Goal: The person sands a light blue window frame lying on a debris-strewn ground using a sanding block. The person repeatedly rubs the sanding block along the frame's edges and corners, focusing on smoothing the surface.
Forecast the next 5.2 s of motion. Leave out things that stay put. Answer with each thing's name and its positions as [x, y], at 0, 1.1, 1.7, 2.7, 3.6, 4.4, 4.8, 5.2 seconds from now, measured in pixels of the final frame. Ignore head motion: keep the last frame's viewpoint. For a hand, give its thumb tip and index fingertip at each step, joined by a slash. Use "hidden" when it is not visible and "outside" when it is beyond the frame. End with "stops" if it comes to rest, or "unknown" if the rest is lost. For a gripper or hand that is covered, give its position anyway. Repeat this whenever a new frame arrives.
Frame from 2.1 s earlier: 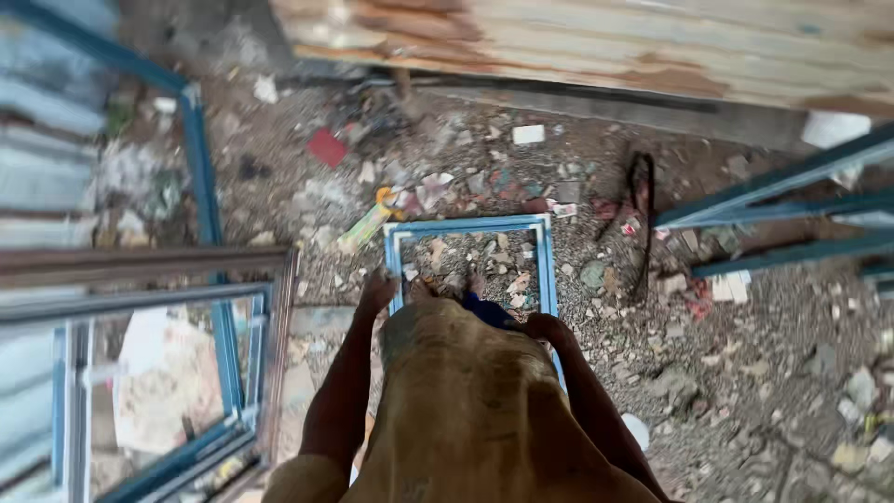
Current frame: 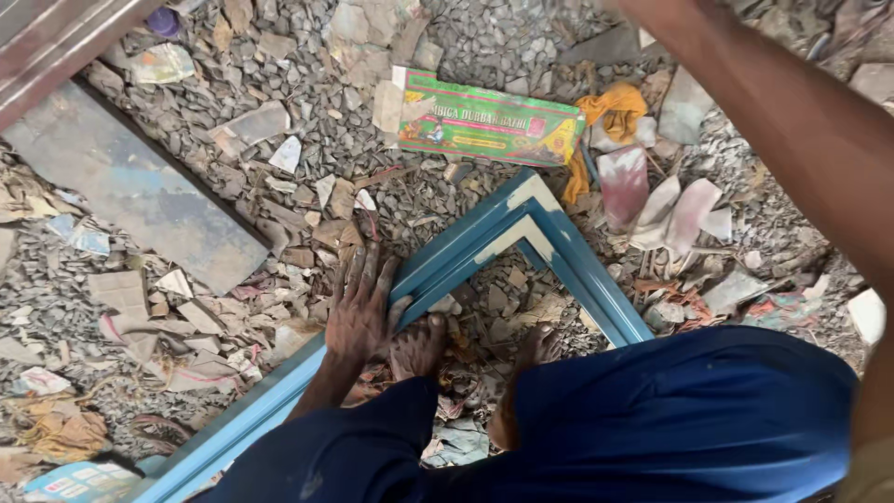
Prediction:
sandpaper sanding block: hidden [598, 237] [570, 218] [551, 211] [500, 139] [582, 205] [579, 236] [535, 187]
left hand: [411, 299]/[393, 254] [527, 150]/[532, 84] [435, 184]/[429, 142] [426, 186]/[419, 156] [424, 192]/[420, 155] [430, 182]/[432, 135] [499, 218]/[518, 158] [466, 152]/[471, 101]

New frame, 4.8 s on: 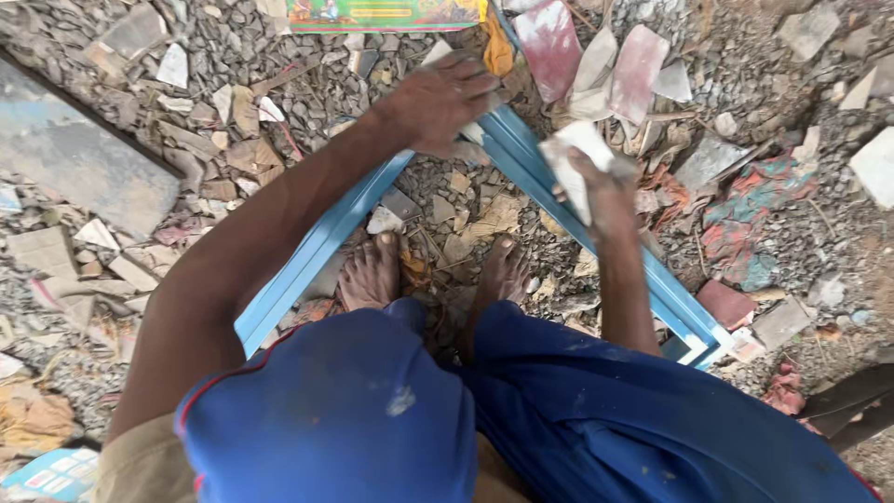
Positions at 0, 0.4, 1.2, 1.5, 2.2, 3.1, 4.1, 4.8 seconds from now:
sandpaper sanding block: [577, 159] [520, 112] [524, 118] [518, 116] [521, 87] [515, 112] [346, 155] [397, 136]
left hand: [487, 154]/[497, 87] [441, 88]/[436, 32] [437, 94]/[429, 47] [439, 89]/[433, 42] [445, 80]/[430, 46] [419, 85]/[413, 82] [301, 32]/[354, 36] [280, 40]/[330, 34]
right hand: [573, 156]/[568, 152] [519, 118]/[517, 127] [520, 128]/[519, 127] [512, 108]/[523, 114] [528, 99]/[514, 93] [468, 81]/[472, 84] [370, 144]/[359, 100] [410, 125]/[416, 90]

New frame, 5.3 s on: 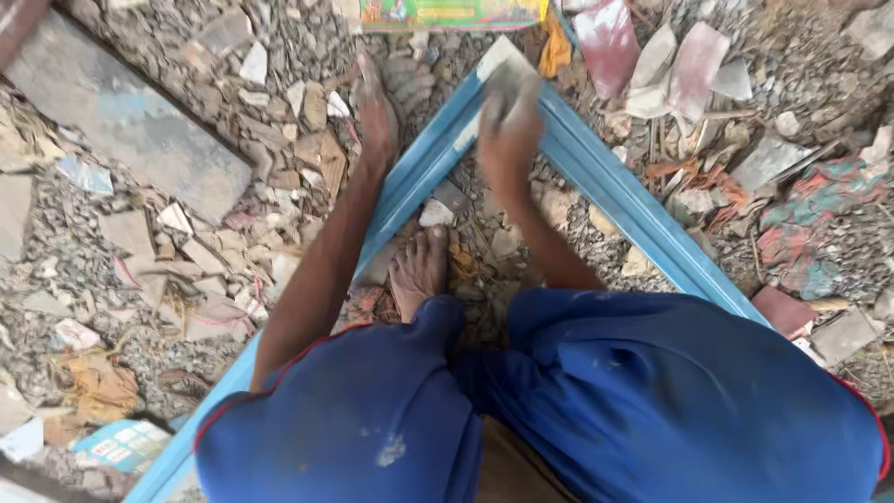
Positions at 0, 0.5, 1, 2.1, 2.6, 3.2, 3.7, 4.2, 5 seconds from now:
sandpaper sanding block: [508, 92] [532, 74] [605, 112] [353, 206] [390, 183] [464, 86] [528, 42] outside [527, 134]
left hand: [360, 46]/[401, 40] [375, 52]/[415, 44] [461, 76]/[458, 47] [347, 296]/[315, 243] [338, 292]/[321, 256] [281, 278]/[273, 255] [313, 277]/[282, 244] [366, 260]/[351, 215] [505, 71]/[509, 37]
right hand: [487, 105]/[504, 85] [509, 84]/[518, 73] [593, 113]/[604, 105] [373, 195]/[358, 175] [428, 173]/[422, 160] [457, 100]/[464, 99] [494, 71]/[487, 71] [586, 18]/outside [520, 151]/[528, 137]

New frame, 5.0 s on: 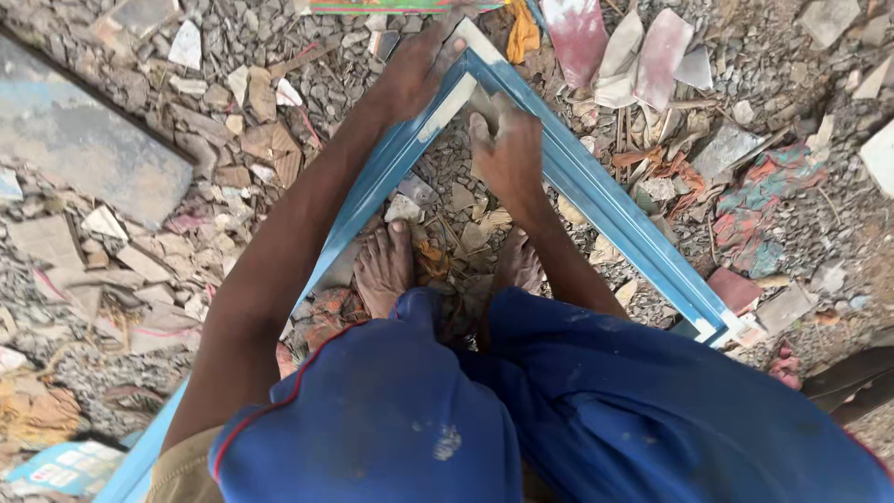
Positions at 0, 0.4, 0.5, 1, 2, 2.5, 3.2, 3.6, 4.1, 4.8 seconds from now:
sandpaper sanding block: [489, 109] [530, 146] [486, 101] [502, 118] [513, 151] [472, 122] [406, 177] [473, 114] [468, 120] [505, 134]
left hand: [465, 41]/[468, 5] [453, 46]/[452, 15] [451, 49]/[447, 17] [452, 41]/[442, 13] [447, 45]/outside [446, 35]/outside [416, 12]/outside [422, 32]/[409, 0] [426, 22]/[417, 6] [424, 12]/[420, 8]
right hand: [482, 127]/[490, 112] [501, 140]/[505, 136] [482, 126]/[488, 118] [500, 134]/[499, 130] [500, 147]/[505, 119] [480, 134]/[484, 119] [419, 154]/[428, 128] [459, 125]/[465, 105] [452, 134]/[471, 124] [483, 118]/[485, 111]

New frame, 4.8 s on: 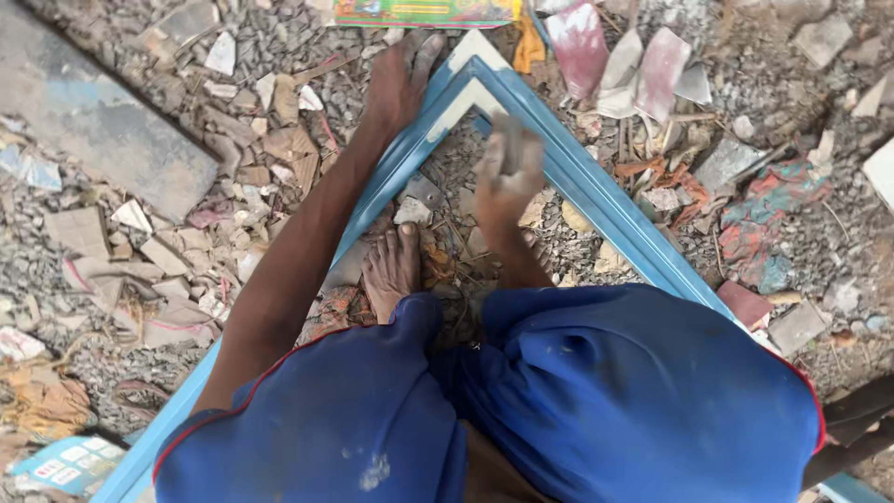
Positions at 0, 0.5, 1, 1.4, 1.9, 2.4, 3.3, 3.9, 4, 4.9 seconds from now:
sandpaper sanding block: [511, 145] [466, 135] [452, 132] [445, 137] [456, 146] [477, 130] [471, 178] [416, 134] [413, 137] [421, 142]
left hand: [438, 35]/[435, 33] [428, 37]/[426, 31] [428, 36]/[428, 29] [426, 32]/[428, 23] [434, 25]/[433, 15] [433, 32]/[433, 32] [432, 22]/[432, 7] [382, 121]/[379, 80] [378, 123]/[374, 83] [387, 122]/[380, 82]
right hand: [491, 130]/[493, 124] [449, 140]/[461, 150] [448, 154]/[450, 147] [431, 139]/[438, 137] [456, 137]/[462, 131] [467, 126]/[472, 115] [456, 167]/[457, 148] [406, 160]/[418, 143] [403, 164]/[413, 147] [406, 156]/[429, 130]

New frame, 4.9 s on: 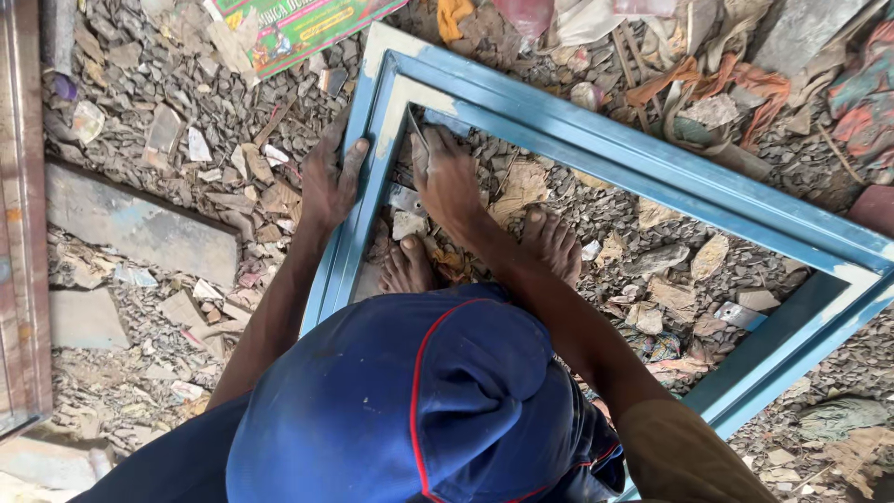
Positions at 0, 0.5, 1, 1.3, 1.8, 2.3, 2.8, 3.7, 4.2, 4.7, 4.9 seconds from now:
sandpaper sanding block: [420, 131] [419, 133] [416, 125] [417, 127] [418, 125] [420, 122] [623, 124] [552, 113] [566, 134] [486, 81] [468, 87]
left hand: [364, 134]/[350, 95] [367, 143]/[352, 103] [369, 126]/[360, 101] [369, 130]/[354, 89] [364, 134]/[352, 94] [367, 140]/[348, 98] [530, 122]/[538, 86] [403, 164]/[382, 117] [397, 168]/[374, 119] [397, 157]/[372, 114] [395, 158]/[375, 114]
right hand: [410, 150]/[424, 115] [407, 154]/[425, 122] [408, 147]/[419, 107] [407, 154]/[424, 140] [405, 139]/[428, 117] [402, 137]/[423, 121] [607, 133]/[597, 115] [558, 120]/[527, 102] [547, 121]/[524, 97] [498, 89]/[461, 80] [490, 82]/[456, 82]

